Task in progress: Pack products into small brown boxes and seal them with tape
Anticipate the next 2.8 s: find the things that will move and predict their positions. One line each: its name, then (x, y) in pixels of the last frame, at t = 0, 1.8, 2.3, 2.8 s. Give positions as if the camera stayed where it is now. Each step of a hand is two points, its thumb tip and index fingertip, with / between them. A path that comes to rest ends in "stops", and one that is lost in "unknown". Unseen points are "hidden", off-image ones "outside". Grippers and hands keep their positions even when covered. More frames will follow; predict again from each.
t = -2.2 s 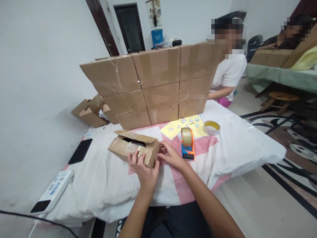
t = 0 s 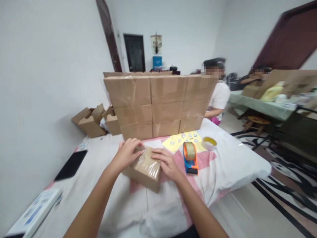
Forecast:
small brown box with glossy tape: (144, 167) (141, 163) (141, 164) (138, 163)
left hand: (141, 151)/(142, 151) (142, 171)/(146, 153) (141, 175)/(142, 156) (111, 153)/(120, 148)

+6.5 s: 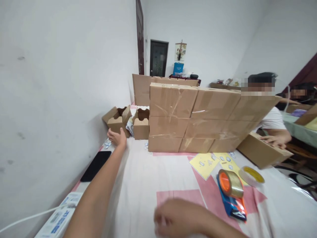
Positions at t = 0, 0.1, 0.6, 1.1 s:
white and green product tube: (130, 126) (130, 126) (130, 121) (131, 118)
left hand: (121, 128)/(109, 128) (115, 128)/(108, 129) (114, 131)/(113, 130) (115, 132)/(114, 129)
right hand: (154, 210)/(153, 200) (139, 174)/(137, 168) (125, 128)/(126, 120) (131, 127)/(132, 125)

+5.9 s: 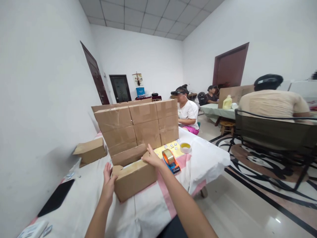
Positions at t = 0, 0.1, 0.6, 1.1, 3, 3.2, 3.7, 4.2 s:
orange and blue tape dispenser: (170, 161) (170, 161) (170, 161) (171, 160) (179, 174) (182, 171) (185, 178) hidden
left hand: (117, 172)/(108, 163) (116, 172)/(109, 162) (135, 175)/(131, 165) (135, 176)/(130, 166) (177, 190)/(179, 198) (177, 193)/(179, 199) (176, 195)/(173, 197) (180, 206)/(177, 207)

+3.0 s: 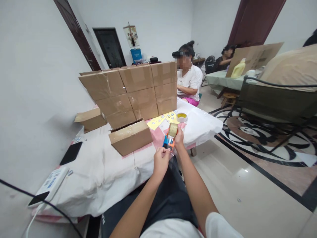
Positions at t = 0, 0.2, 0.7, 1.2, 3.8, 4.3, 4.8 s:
orange and blue tape dispenser: (170, 136) (173, 134) (173, 137) hidden (176, 154) (180, 151) (183, 147)
left hand: (169, 148)/(169, 154) (168, 151)/(169, 155) (166, 151)/(164, 153) (168, 159)/(166, 160) (167, 160)/(166, 165) (164, 161)/(165, 165) (159, 164)/(159, 167)

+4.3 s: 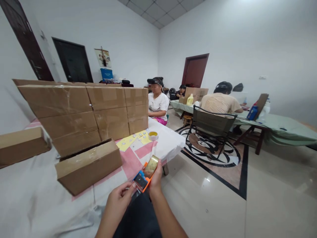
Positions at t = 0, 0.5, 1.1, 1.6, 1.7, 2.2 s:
small brown box with notched flaps: (90, 167) (90, 167) (90, 167) (90, 167) (90, 167) (94, 158)
orange and blue tape dispenser: (152, 169) (155, 165) (139, 143) (136, 140) stops
left hand: (136, 184)/(137, 190) (129, 189)/(129, 195) (106, 179)/(104, 174) (102, 174)/(100, 170) (95, 175)/(87, 171) (81, 167)/(78, 151)

